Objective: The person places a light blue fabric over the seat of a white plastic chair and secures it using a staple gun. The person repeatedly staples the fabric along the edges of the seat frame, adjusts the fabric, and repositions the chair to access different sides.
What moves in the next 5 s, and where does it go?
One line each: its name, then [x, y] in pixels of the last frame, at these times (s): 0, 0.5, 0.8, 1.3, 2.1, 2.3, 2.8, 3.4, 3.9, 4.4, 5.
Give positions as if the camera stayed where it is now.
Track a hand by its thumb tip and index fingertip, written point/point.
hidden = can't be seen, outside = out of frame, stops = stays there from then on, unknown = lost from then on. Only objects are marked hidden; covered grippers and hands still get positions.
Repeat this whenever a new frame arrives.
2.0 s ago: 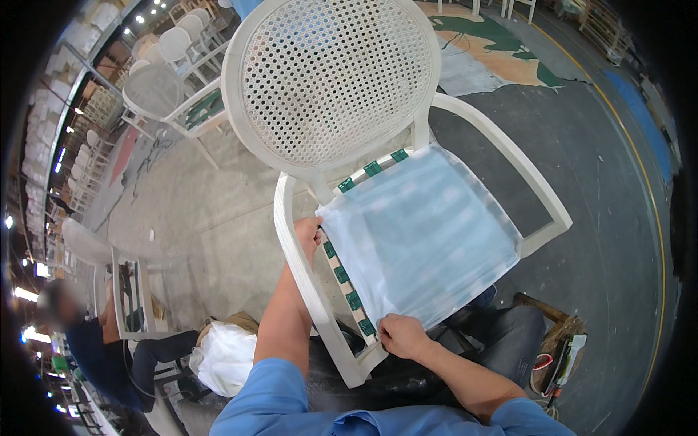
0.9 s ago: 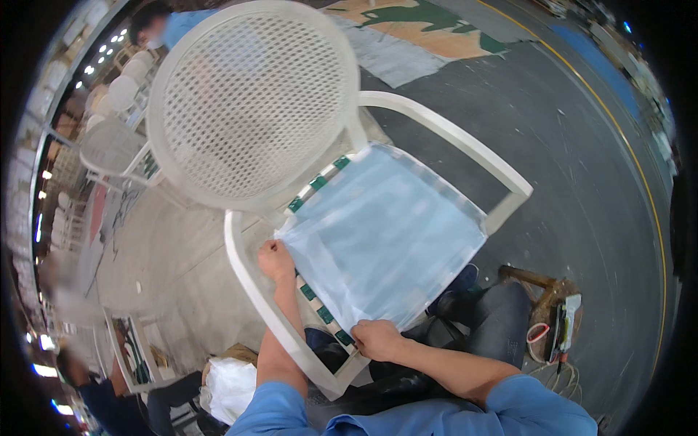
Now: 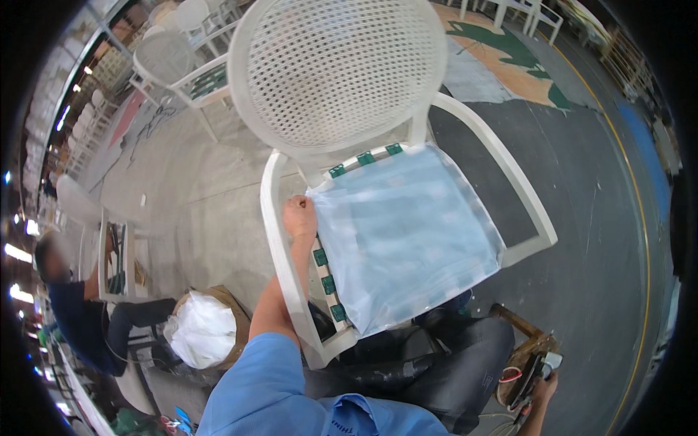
light blue fabric: [404, 234] [410, 233] [410, 249] [410, 244] [403, 243] [405, 257] [410, 252] [403, 240] stops
gray pneumatic staple gun: [539, 374] [588, 280] [346, 186] [330, 184] [342, 189] [365, 197] [362, 194] [331, 190] [325, 196] [330, 201] [323, 200]
left hand: [323, 193]/[320, 195] [317, 193]/[311, 195] [327, 196]/[336, 198] [330, 199]/[335, 198] [320, 205]/[326, 209] [335, 214]/[334, 219] [338, 211]/[337, 214] [330, 214]/[325, 217] [327, 219]/[326, 220] [332, 238]/[332, 245] [334, 235]/[334, 244]
right hand: [540, 386]/[551, 375] [581, 292]/[583, 295] [351, 204]/[359, 190] [326, 201]/[333, 183] [338, 207]/[344, 181] [357, 215]/[361, 200] [354, 212]/[359, 201] [335, 210]/[339, 196] [332, 216]/[327, 195] [337, 220]/[330, 190] [333, 220]/[326, 190]

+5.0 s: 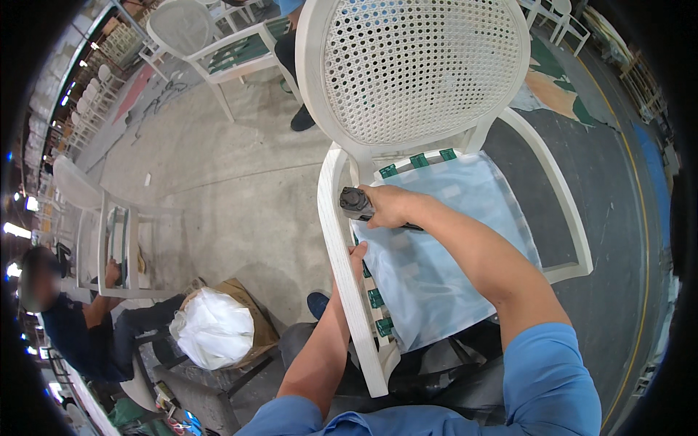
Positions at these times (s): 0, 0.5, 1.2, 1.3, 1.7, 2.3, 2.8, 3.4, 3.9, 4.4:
light blue fabric: [438, 255] [442, 255] [438, 259] [441, 262] [440, 272] [448, 222] [446, 224] [448, 283] [444, 235] [446, 243]
gray pneumatic staple gun: [360, 205] [371, 220] [360, 229] [363, 229] [407, 235] [391, 252] [376, 257] [398, 252] [397, 271] [395, 283]
left hand: [367, 242]/[365, 252] [362, 244]/[360, 253] [357, 247]/[359, 249] [357, 253]/[360, 255] [371, 258]/[372, 263] [373, 271]/[372, 278] [373, 275]/[367, 282] [389, 297]/[390, 308] [377, 290]/[373, 300] [379, 302]/[382, 307]
right hand: [371, 228]/[360, 192] [379, 244]/[369, 225] [376, 252]/[356, 226] [378, 252]/[358, 224] [409, 260]/[396, 228] [397, 277]/[383, 249] [388, 279]/[368, 253] [399, 281]/[386, 246] [405, 299]/[391, 266] [401, 306]/[381, 278]

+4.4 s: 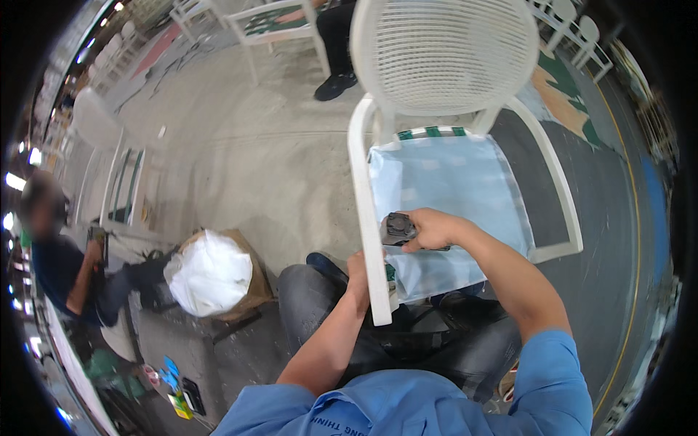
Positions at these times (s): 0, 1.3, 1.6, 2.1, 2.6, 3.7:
light blue fabric: [449, 201] [446, 191] [443, 193] [438, 191] [440, 193] [450, 203]
gray pneumatic staple gun: [400, 230] [430, 233] [439, 230] [447, 241] [442, 240] [403, 256]
left hand: [383, 249]/[384, 255] [408, 269]/[408, 270] [399, 252]/[398, 256] [398, 252]/[396, 256] [403, 264]/[399, 266] [402, 270]/[403, 277]
right hand: [405, 252]/[387, 225] [428, 259]/[414, 236] [435, 257]/[421, 230] [447, 267]/[432, 232] [442, 268]/[426, 236] [422, 273]/[400, 247]

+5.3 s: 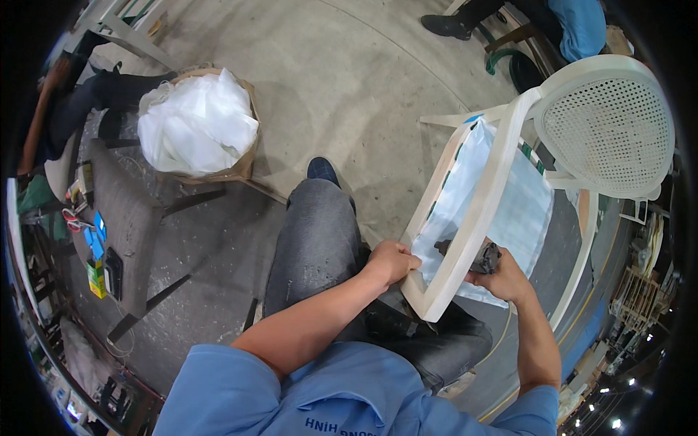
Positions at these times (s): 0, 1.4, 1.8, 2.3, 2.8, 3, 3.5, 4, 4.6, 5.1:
white cane-back armchair: [532, 161] [532, 161] [532, 161] [532, 161] [532, 159] [532, 158] [534, 165] [537, 181] [549, 190] [549, 190]
light blue fabric: [508, 213] [482, 186] [479, 185] [482, 178] [507, 217] [489, 220] stops
gray pneumatic staple gun: [483, 257] [439, 240] [434, 232] [433, 229] [451, 243] [485, 266] [566, 417] [453, 418] [448, 396] [449, 397]
left hand: [420, 263]/[413, 262] [409, 261]/[398, 246] [409, 261]/[400, 246] [409, 260]/[402, 247] [406, 260]/[400, 245] [408, 255]/[397, 230] [404, 239]/[399, 231] [402, 218]/[398, 208] [381, 221]/[379, 207] [379, 217]/[378, 200]
right hand: [464, 279]/[463, 248] [450, 267]/[425, 261] [447, 261]/[421, 264] [445, 256]/[418, 265] [451, 259]/[416, 258] [474, 273]/[456, 241] [565, 404]/[560, 392] [462, 411]/[455, 406] [457, 386]/[450, 381] [471, 395]/[476, 392]

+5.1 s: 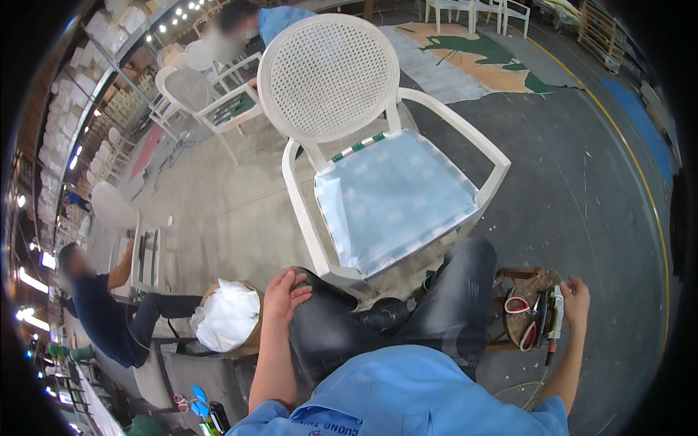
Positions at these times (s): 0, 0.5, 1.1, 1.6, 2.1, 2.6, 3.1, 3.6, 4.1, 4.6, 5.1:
left hand: [289, 269]/[294, 265] [327, 227]/[320, 215] [327, 230]/[322, 221] [378, 282]/[379, 271] [371, 264]/[369, 258] [368, 267]/[368, 262] [369, 270]/[369, 265] [368, 271]/[367, 268] [381, 300]/[376, 283] [381, 308]/[369, 297] [375, 314]/[368, 306]
right hand: [561, 282]/[566, 274] [367, 281]/[359, 260] [371, 298]/[361, 278] [406, 247]/[403, 238] [388, 257]/[385, 256] [391, 260]/[386, 257] [386, 265]/[382, 262] [383, 268]/[379, 264] [382, 270]/[379, 268] [382, 269]/[380, 267] [386, 280]/[376, 266]

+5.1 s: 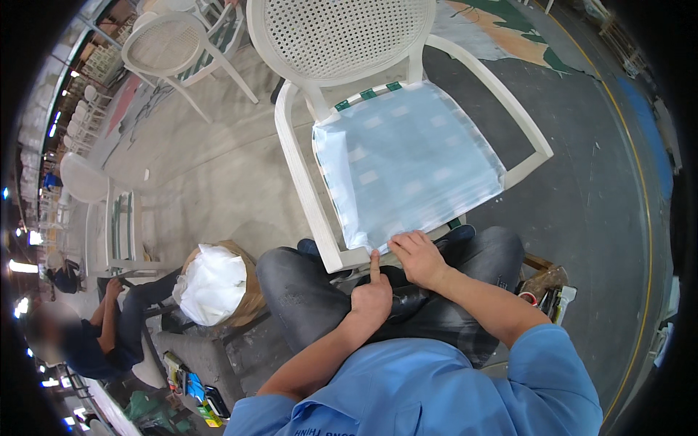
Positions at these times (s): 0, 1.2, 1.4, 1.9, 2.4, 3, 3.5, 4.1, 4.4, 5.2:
gray pneumatic staple gun: [560, 303] [578, 306] [585, 274] [398, 244] [397, 246] [396, 256] [474, 216] [491, 240] [489, 239] [452, 232]
left hand: [384, 293]/[376, 283] [381, 301]/[375, 286] [381, 301]/[375, 283] [391, 296]/[384, 280] [392, 294]/[386, 280] [391, 297]/[385, 281] [412, 281]/[411, 272] [410, 236]/[407, 231] [417, 232]/[410, 228] [409, 257]/[414, 236]
right hand: [402, 258]/[391, 242] [575, 309]/[581, 300] [574, 275]/[576, 272] [401, 263]/[391, 242] [405, 259]/[380, 238] [405, 257]/[376, 246] [461, 236]/[460, 217] [479, 255]/[478, 226] [477, 253]/[476, 233] [437, 238]/[440, 233]

